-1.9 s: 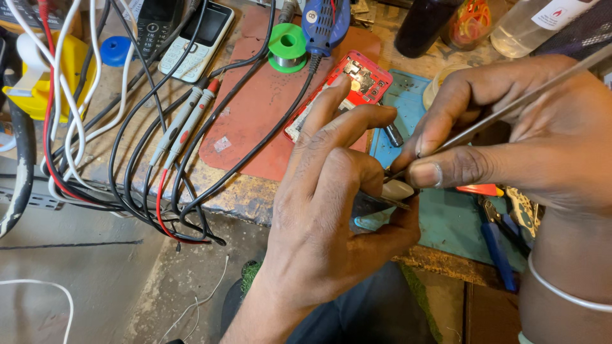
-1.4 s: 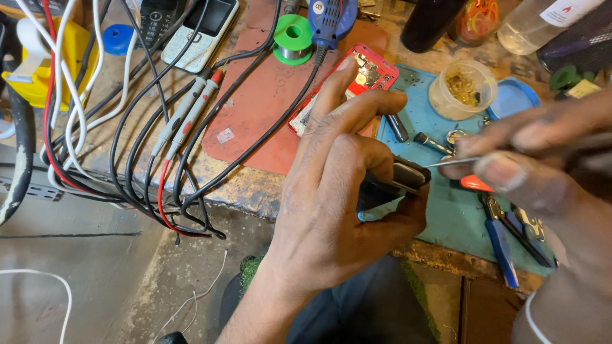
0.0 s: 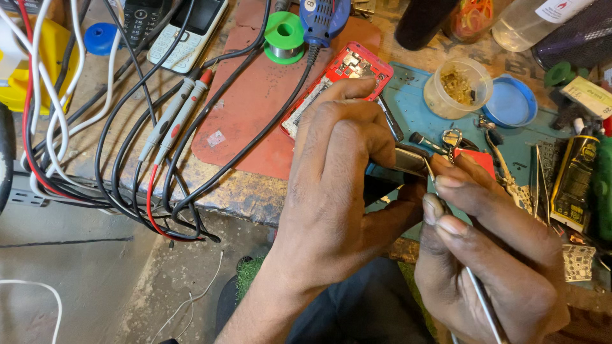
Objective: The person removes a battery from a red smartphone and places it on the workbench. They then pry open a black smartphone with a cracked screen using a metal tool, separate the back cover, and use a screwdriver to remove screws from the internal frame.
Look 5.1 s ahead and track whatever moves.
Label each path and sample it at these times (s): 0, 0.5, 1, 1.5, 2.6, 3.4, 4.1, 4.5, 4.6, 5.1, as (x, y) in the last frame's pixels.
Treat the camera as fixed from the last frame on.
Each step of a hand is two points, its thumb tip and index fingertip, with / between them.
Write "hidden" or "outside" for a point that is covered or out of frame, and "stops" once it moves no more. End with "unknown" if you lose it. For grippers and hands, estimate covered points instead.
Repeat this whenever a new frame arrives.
black smartphone with cracked screen: (397, 172) (392, 181) (391, 164) (390, 171) (291, 189) (320, 199) (302, 181) (294, 188) (295, 191) (321, 189)
long thin metal pry tool: (469, 268) (494, 254) (512, 203) (521, 194) (432, 241) (319, 234) hidden hidden hidden (435, 282)
left hand: (419, 195)/(387, 149) (418, 209)/(383, 159) (407, 188)/(400, 139) (414, 186)/(391, 132) (220, 169)/(259, 107) (277, 149)/(315, 116) (235, 134)/(277, 91) (221, 148)/(303, 122) (224, 154)/(302, 125) (274, 191)/(331, 153)
right hand: (426, 202)/(466, 218) (423, 216)/(446, 205) (451, 185)/(494, 188) (466, 197)/(501, 206) (367, 241)/(388, 227) (319, 191)/(320, 169) (385, 297)/(391, 287) (364, 300)/(370, 291) (364, 296)/(372, 285) (381, 261)/(395, 244)

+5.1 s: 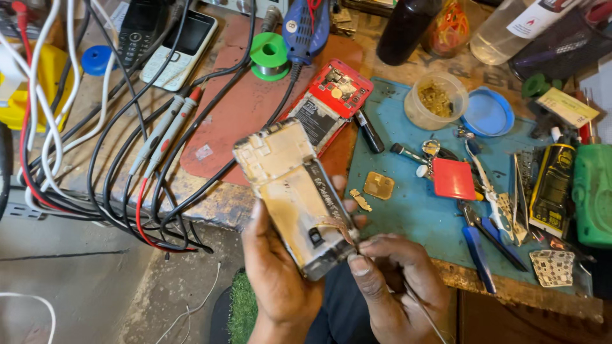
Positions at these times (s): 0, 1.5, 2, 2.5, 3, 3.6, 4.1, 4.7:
black smartphone with cracked screen: (295, 198) (296, 163) (296, 168) (297, 162) (312, 154) (314, 178) (329, 202) (336, 208)
long thin metal pry tool: (406, 287) (393, 224) (404, 213) (412, 218) (412, 209) (462, 232) (397, 257) (393, 263)
left hand: (249, 201)/(306, 164) (268, 195)/(305, 153) (301, 237)/(308, 166) (314, 230)/(313, 162) (331, 226)/(311, 143) (367, 250)/(298, 154) (350, 243)/(281, 163) (372, 237)/(346, 207)
right hand: (356, 267)/(368, 250) (345, 230)/(335, 214) (356, 229)/(362, 214) (357, 229)/(369, 213) (363, 218)/(374, 205) (425, 223)/(422, 211) (362, 237)/(374, 214) (366, 248)/(382, 216)

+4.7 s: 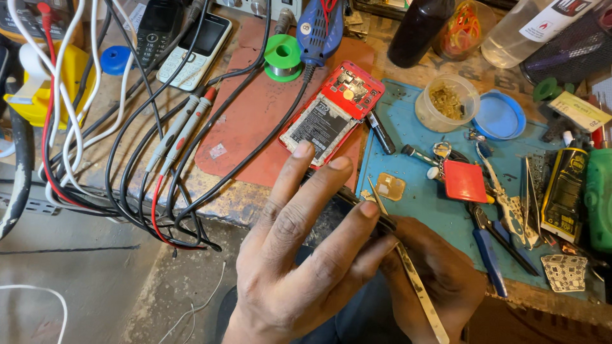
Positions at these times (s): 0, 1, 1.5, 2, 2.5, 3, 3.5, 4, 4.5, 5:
black smartphone with cracked screen: (352, 208) (335, 242) (372, 222) (383, 194) (353, 196) (373, 210) (349, 228) (343, 237) (355, 247) (352, 247)
long thin metal pry tool: (408, 263) (407, 286) (427, 279) (548, 265) (432, 194) stops
left hand: (389, 236)/(367, 206) (392, 266)/(354, 267) (418, 241)/(377, 245) (434, 218)/(397, 199) (399, 219)/(368, 202) (390, 268)/(378, 222) (401, 271)/(376, 251) (406, 291)/(372, 273) (399, 286)/(373, 263) (396, 315)/(365, 283)
right hand: (379, 248)/(395, 217) (392, 268)/(376, 242) (406, 230)/(392, 216) (488, 223)/(475, 215) (409, 229)/(413, 209) (409, 244)/(399, 214) (385, 259)/(395, 240) (381, 284)/(393, 245) (388, 289)/(393, 232) (403, 239)/(398, 218)

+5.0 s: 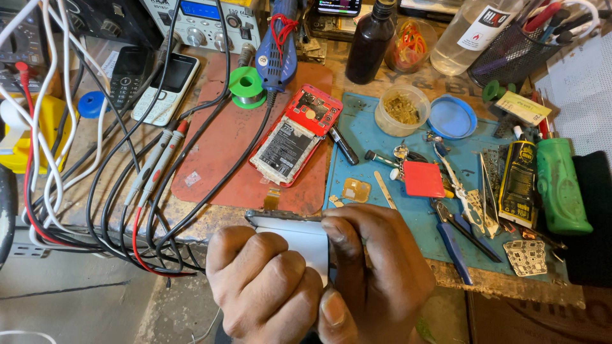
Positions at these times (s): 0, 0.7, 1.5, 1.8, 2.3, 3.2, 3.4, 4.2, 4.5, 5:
black smartphone with cracked screen: (298, 244) (291, 201) (310, 190) (305, 192) (307, 199) (246, 184) (240, 180) (234, 185) stops
long thin metal pry tool: (389, 198) hidden hidden hidden hidden (384, 204) (407, 189) (380, 274) (359, 281) (379, 246)
left hand: (342, 299)/(312, 274) (294, 332)/(268, 338) (340, 243)/(246, 176) (318, 236)/(295, 181) (307, 240)/(301, 187) (273, 202)/(251, 175) (267, 197)/(248, 178) (268, 191)/(243, 189) (266, 190)/(239, 189) (264, 193)/(235, 183)
right hand: (335, 230)/(340, 215) (347, 129)/(347, 142) (374, 145)/(366, 152) (319, 198)/(323, 141) (322, 199)/(314, 153) (392, 219)/(398, 209) (401, 203)/(404, 191) (354, 256)/(361, 243) (334, 255)/(341, 246) (344, 236)/(352, 227)

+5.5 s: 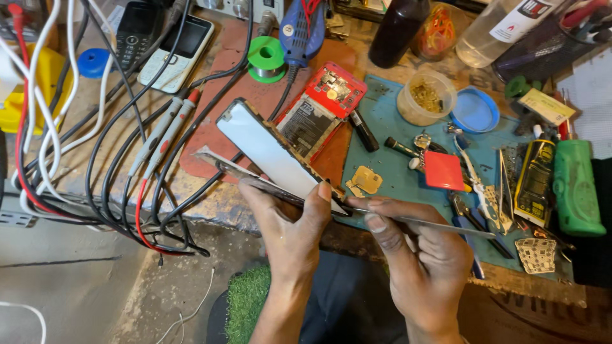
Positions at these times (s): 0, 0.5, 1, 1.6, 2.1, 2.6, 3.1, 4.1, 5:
black smartphone with cracked screen: (275, 162) (288, 163) (297, 164) (310, 164) (308, 168) (332, 183) (338, 208) (353, 245) (319, 269)
long thin metal pry tool: (421, 223) (408, 261) (417, 259) (436, 228) (414, 241) (426, 223) (428, 206) hidden hidden
left hand: (320, 185)/(275, 163) (325, 196)/(290, 160) (337, 215)/(305, 156) (358, 208)/(308, 146) (357, 225)/(299, 145) (348, 247)/(313, 153) (361, 289)/(329, 156) (301, 292)/(281, 185) (249, 307)/(201, 178)
right hand: (376, 220)/(378, 207) (356, 240)/(361, 222) (366, 253)/(370, 232) (386, 218)/(398, 201) (364, 228)/(373, 213) (385, 220)/(398, 216) (399, 244)/(388, 175) (379, 311)/(414, 188) (370, 334)/(422, 218)

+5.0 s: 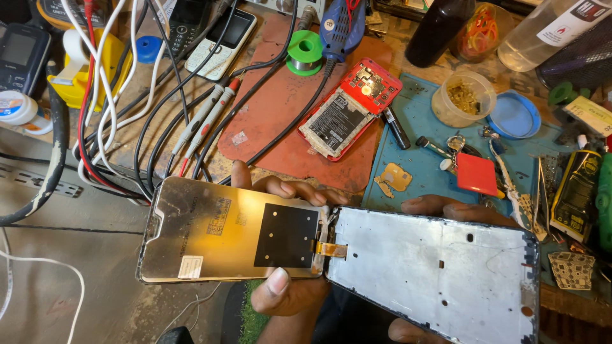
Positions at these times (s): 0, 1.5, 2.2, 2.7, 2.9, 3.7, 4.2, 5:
black smartphone with cracked screen: (344, 250) (371, 240) (366, 245) (347, 231) (354, 231) (278, 170) (286, 186) (313, 177)
long thin metal pry tool: hidden hidden hidden hidden hidden (416, 192) (434, 194) (434, 194)
left hand: (278, 276)/(239, 158) (330, 231)/(330, 207) (349, 223)/(345, 208) (296, 210)/(310, 206) (305, 223)/(312, 204) (228, 184)/(299, 146) (257, 203)/(280, 168) (302, 219)/(247, 163)
right hand: (389, 319)/(451, 211) (379, 307)/(443, 210) (353, 302)/(433, 215) (376, 301)/(442, 237) (358, 310)/(442, 227) (429, 221)/(426, 188) (339, 262)/(373, 197) (354, 225)/(380, 180)

